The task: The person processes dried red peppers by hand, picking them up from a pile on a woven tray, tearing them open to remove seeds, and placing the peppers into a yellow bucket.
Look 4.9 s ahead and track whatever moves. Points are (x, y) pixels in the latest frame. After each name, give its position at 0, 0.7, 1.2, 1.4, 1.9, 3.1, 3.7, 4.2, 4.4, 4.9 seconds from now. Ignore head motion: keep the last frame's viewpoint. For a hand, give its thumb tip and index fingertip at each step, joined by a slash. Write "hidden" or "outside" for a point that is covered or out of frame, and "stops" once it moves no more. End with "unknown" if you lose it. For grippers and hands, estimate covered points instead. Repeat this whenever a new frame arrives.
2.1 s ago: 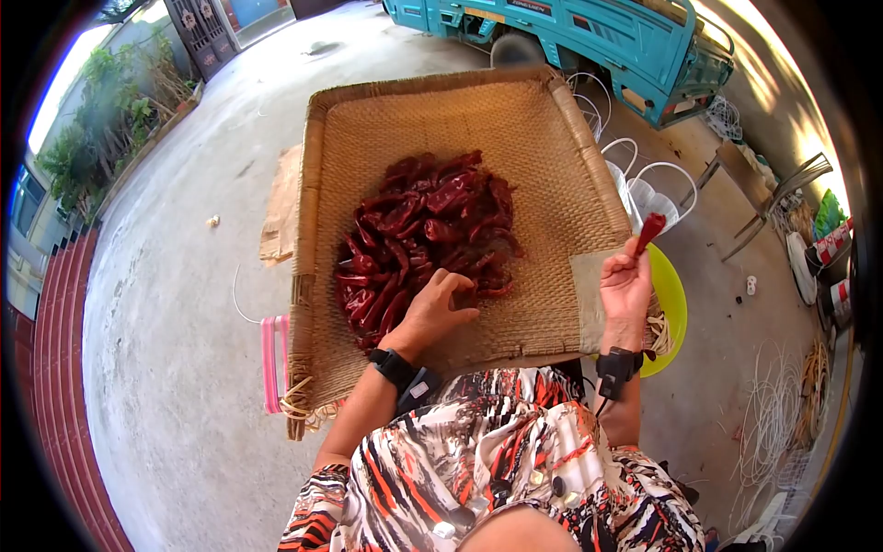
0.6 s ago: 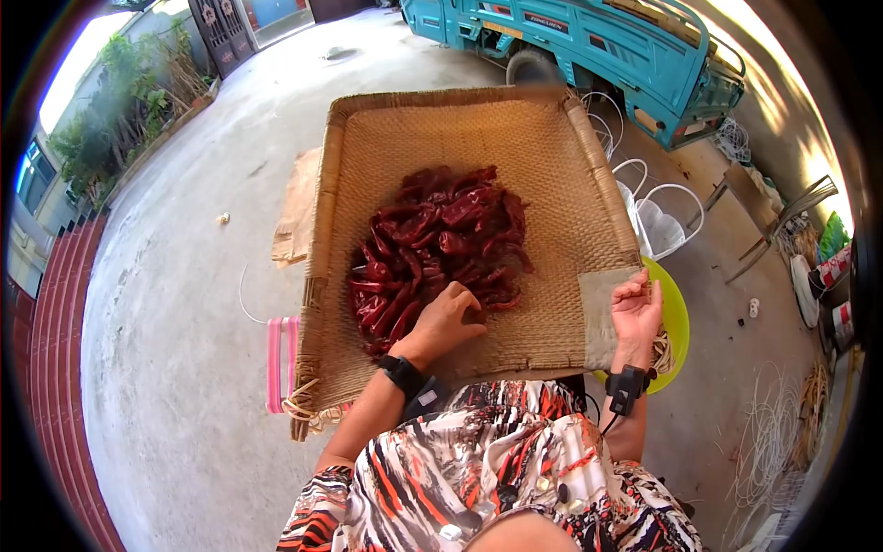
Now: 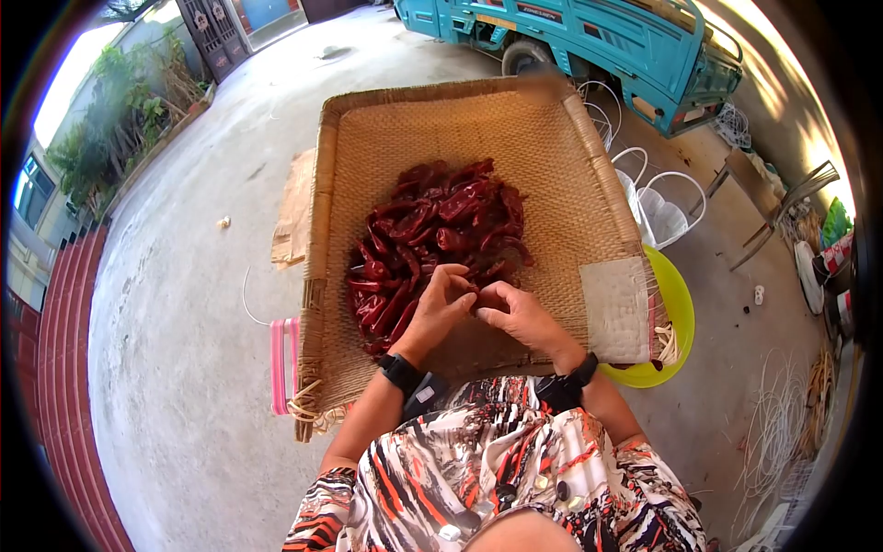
dried red pepper: (476, 299) (484, 300) (649, 245) (657, 265) hidden hidden hidden hidden hidden hidden
dried red pepper: (502, 300) (502, 300) (502, 300) (502, 300) (496, 295) (486, 309) (667, 278) hidden hidden hidden
dried red pepper: hidden hidden hidden hidden hidden hidden (462, 280) (487, 293) (489, 302) hidden
left hand: (475, 294)/(471, 278) (479, 296)/(475, 294) (473, 297)/(472, 287) (475, 305)/(475, 290) (477, 313)/(480, 292) (482, 302)/(482, 297) (464, 281)/(467, 267) (481, 296)/(484, 293) (482, 298)/(484, 295) (472, 286)/(462, 253)
right hand: (481, 313)/(477, 298) (486, 308)/(486, 303) (656, 257)/(643, 245) (663, 262)/(654, 256) (509, 300)/(509, 286) (491, 322)/(489, 314) (685, 271)/(661, 255) (494, 290)/(491, 289) (499, 299)/(492, 298) (643, 259)/(635, 251)

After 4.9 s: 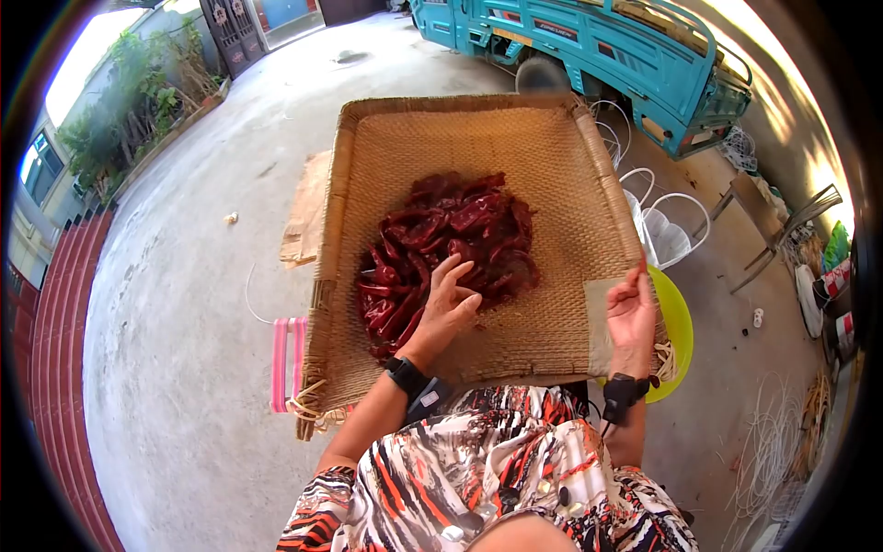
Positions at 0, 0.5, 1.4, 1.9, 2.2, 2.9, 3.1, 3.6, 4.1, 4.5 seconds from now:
dried red pepper: hidden hidden (463, 286) (582, 231) (670, 298) hidden hidden hidden hidden hidden
dried red pepper: hidden hidden hidden hidden (493, 293) (489, 291) (490, 297) (572, 254) hidden hidden
left hand: (481, 295)/(473, 263) (478, 295)/(462, 254) (456, 288)/(458, 274) (448, 279)/(456, 268) (471, 291)/(476, 284) (482, 298)/(481, 288) (486, 305)/(491, 301) (474, 299)/(472, 290) (478, 320)/(484, 294) (476, 320)/(483, 292)
right hand: (647, 277)/(639, 269) (555, 270)/(544, 266) (484, 290)/(470, 268) (567, 245)/(559, 238) (662, 264)/(653, 255) (512, 279)/(508, 278) (504, 285)/(498, 286) (592, 263)/(585, 261) (576, 274)/(571, 270) (500, 317)/(501, 295)

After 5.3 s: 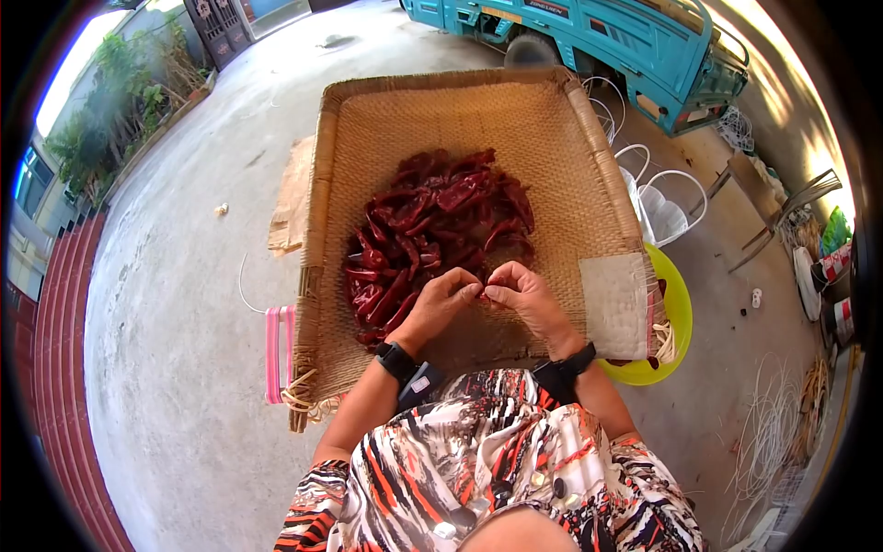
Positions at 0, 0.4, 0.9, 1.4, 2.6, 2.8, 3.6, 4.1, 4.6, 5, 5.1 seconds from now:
dried red pepper: (484, 290) (494, 289) (482, 290) (632, 245) hidden hidden hidden hidden hidden hidden hidden
dried red pepper: hidden hidden hidden hidden (471, 274) (477, 275) (661, 243) hidden hidden hidden hidden
left hand: (481, 289)/(480, 287) (486, 298)/(481, 294) (479, 295)/(475, 290) (454, 272)/(455, 269) (458, 286)/(456, 277) (461, 286)/(457, 278) (471, 301)/(477, 276) (473, 300)/(479, 283) (475, 290)/(473, 284) (472, 285)/(470, 284) (470, 284)/(468, 284)
right hand: (491, 288)/(492, 283) (500, 275)/(501, 269) (488, 287)/(486, 282) (637, 244)/(638, 240) (512, 278)/(511, 260) (491, 286)/(491, 267) (665, 263)/(651, 254) (562, 262)/(554, 261) (482, 302)/(484, 292) stops

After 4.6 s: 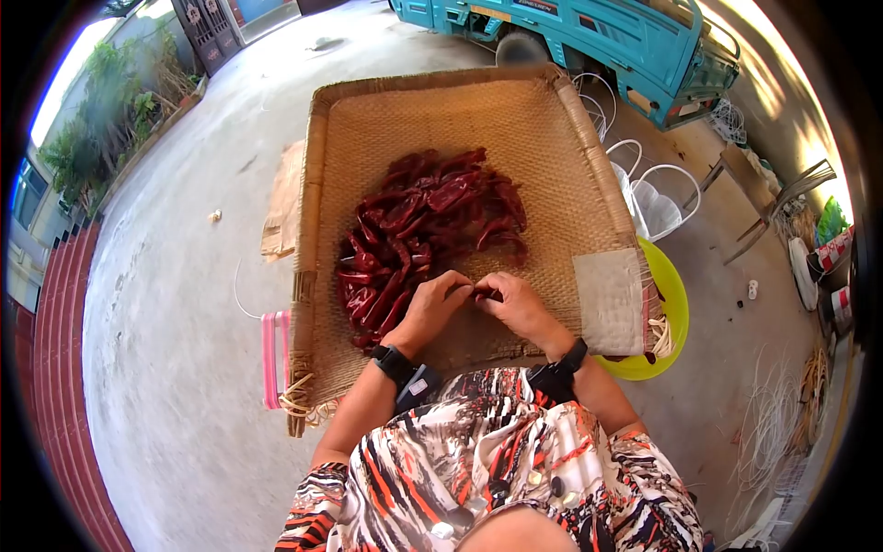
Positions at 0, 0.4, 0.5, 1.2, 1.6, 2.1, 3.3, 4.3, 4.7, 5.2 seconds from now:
dried red pepper: (484, 293) (479, 294) (479, 294) (626, 234) hidden hidden hidden hidden hidden hidden
dried red pepper: (519, 251) (519, 251) (519, 251) (519, 251) (519, 251) (504, 253) (662, 241) hidden hidden hidden
dried red pepper: hidden hidden hidden hidden hidden hidden hidden (473, 284) (522, 249) hidden
left hand: (468, 290)/(467, 284) (465, 285)/(463, 284) (464, 284)/(461, 284) (467, 290)/(467, 288) (466, 293)/(466, 289) (465, 296)/(466, 288) (451, 270)/(450, 261) (470, 287)/(466, 286) (458, 279)/(455, 272) (459, 295)/(463, 274)
right hand: (476, 302)/(477, 292) (471, 308)/(473, 296) (471, 307)/(473, 294) (635, 240)/(617, 237) (622, 246)/(608, 242) (500, 261)/(502, 247) (648, 238)/(637, 236) (479, 279)/(480, 275) (536, 249)/(532, 248) (540, 257)/(538, 259)

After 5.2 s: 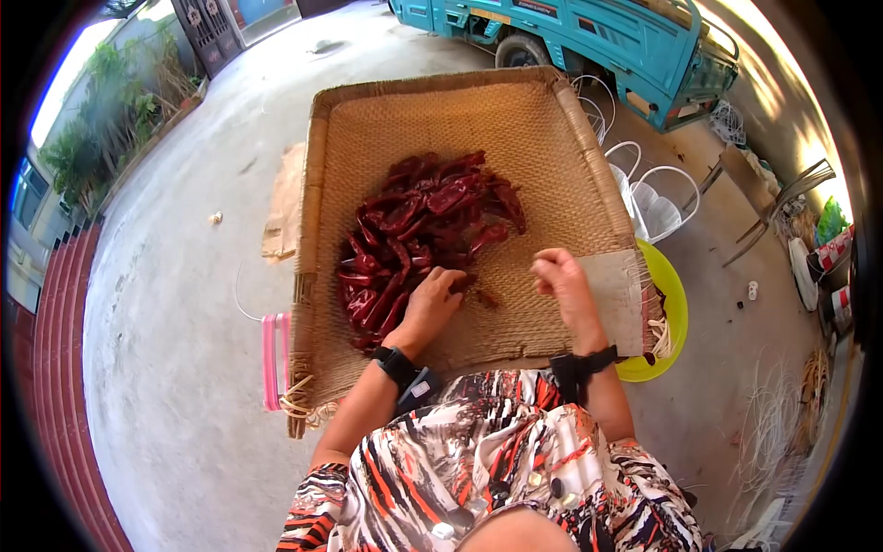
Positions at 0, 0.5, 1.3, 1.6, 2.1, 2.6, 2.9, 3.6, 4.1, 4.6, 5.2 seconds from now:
dried red pepper: (462, 283) (463, 282) (459, 278) (476, 285) (484, 283) (581, 231) (656, 264) hidden hidden hidden hidden
dried red pepper: (488, 237) (488, 237) (488, 237) (488, 237) (488, 237) (488, 237) (488, 237) (480, 242) (464, 272) (482, 279) (648, 251)
left hand: (459, 297)/(463, 276) (454, 281)/(456, 273) (449, 279)/(449, 269) (461, 284)/(460, 270) (471, 291)/(468, 278) (471, 299)/(471, 288) (469, 302)/(470, 293) (468, 303)/(469, 289) (467, 289)/(463, 272) (475, 300)/(472, 285) (434, 275)/(438, 257)
right hand: (539, 259)/(538, 260) (491, 306)/(496, 298) (653, 255)/(640, 250) (485, 295)/(486, 281) (497, 279)/(485, 276) (599, 252)/(588, 247) (646, 256)/(637, 248) (491, 260)/(482, 236) (462, 274)/(461, 264) (481, 274)/(476, 275) (657, 251)/(638, 240)

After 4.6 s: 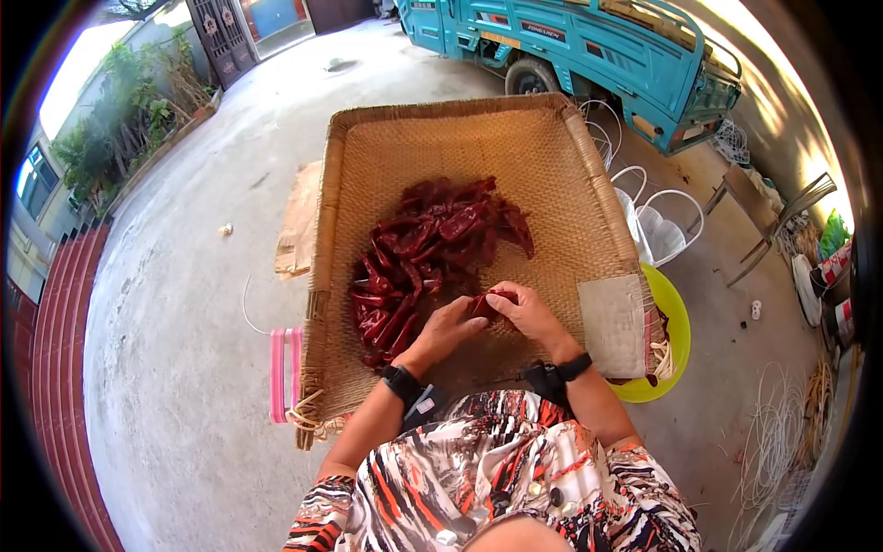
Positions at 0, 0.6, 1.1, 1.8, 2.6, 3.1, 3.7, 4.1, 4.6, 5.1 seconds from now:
dried red pepper: (491, 302) (651, 275) hidden hidden hidden hidden hidden hidden hidden hidden
dried red pepper: hidden hidden hidden (473, 302) (635, 256) hidden hidden hidden hidden hidden
left hand: (483, 322)/(481, 308) (445, 297)/(449, 280) (438, 300)/(437, 270) (455, 289)/(463, 286) (465, 315)/(464, 294) (464, 318)/(466, 302) (479, 316)/(477, 309) (483, 320)/(478, 314) (477, 312)/(473, 307) (476, 307)/(473, 302)
right hand: (490, 297)/(484, 298) (660, 275)/(641, 264) (565, 275)/(557, 273) (480, 322)/(472, 312) (636, 266)/(617, 255) (567, 280)/(558, 277) (484, 314)/(480, 312) (491, 305)/(486, 308) (490, 309)/(483, 299) (481, 318)/(480, 300)

